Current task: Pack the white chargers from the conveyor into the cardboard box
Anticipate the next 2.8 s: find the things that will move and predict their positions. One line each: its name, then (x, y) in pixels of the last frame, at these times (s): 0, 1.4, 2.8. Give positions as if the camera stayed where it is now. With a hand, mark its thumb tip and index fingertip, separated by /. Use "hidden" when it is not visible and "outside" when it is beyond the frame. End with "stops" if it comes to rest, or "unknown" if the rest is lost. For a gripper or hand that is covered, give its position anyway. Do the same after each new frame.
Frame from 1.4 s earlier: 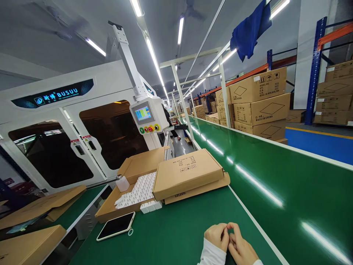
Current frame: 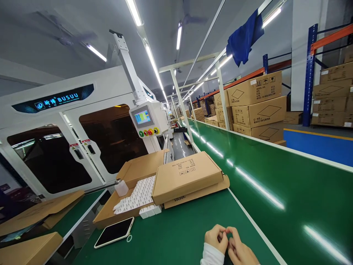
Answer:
left hand: (222, 234)/(227, 234) (227, 228)/(224, 229) (222, 227)/(223, 228)

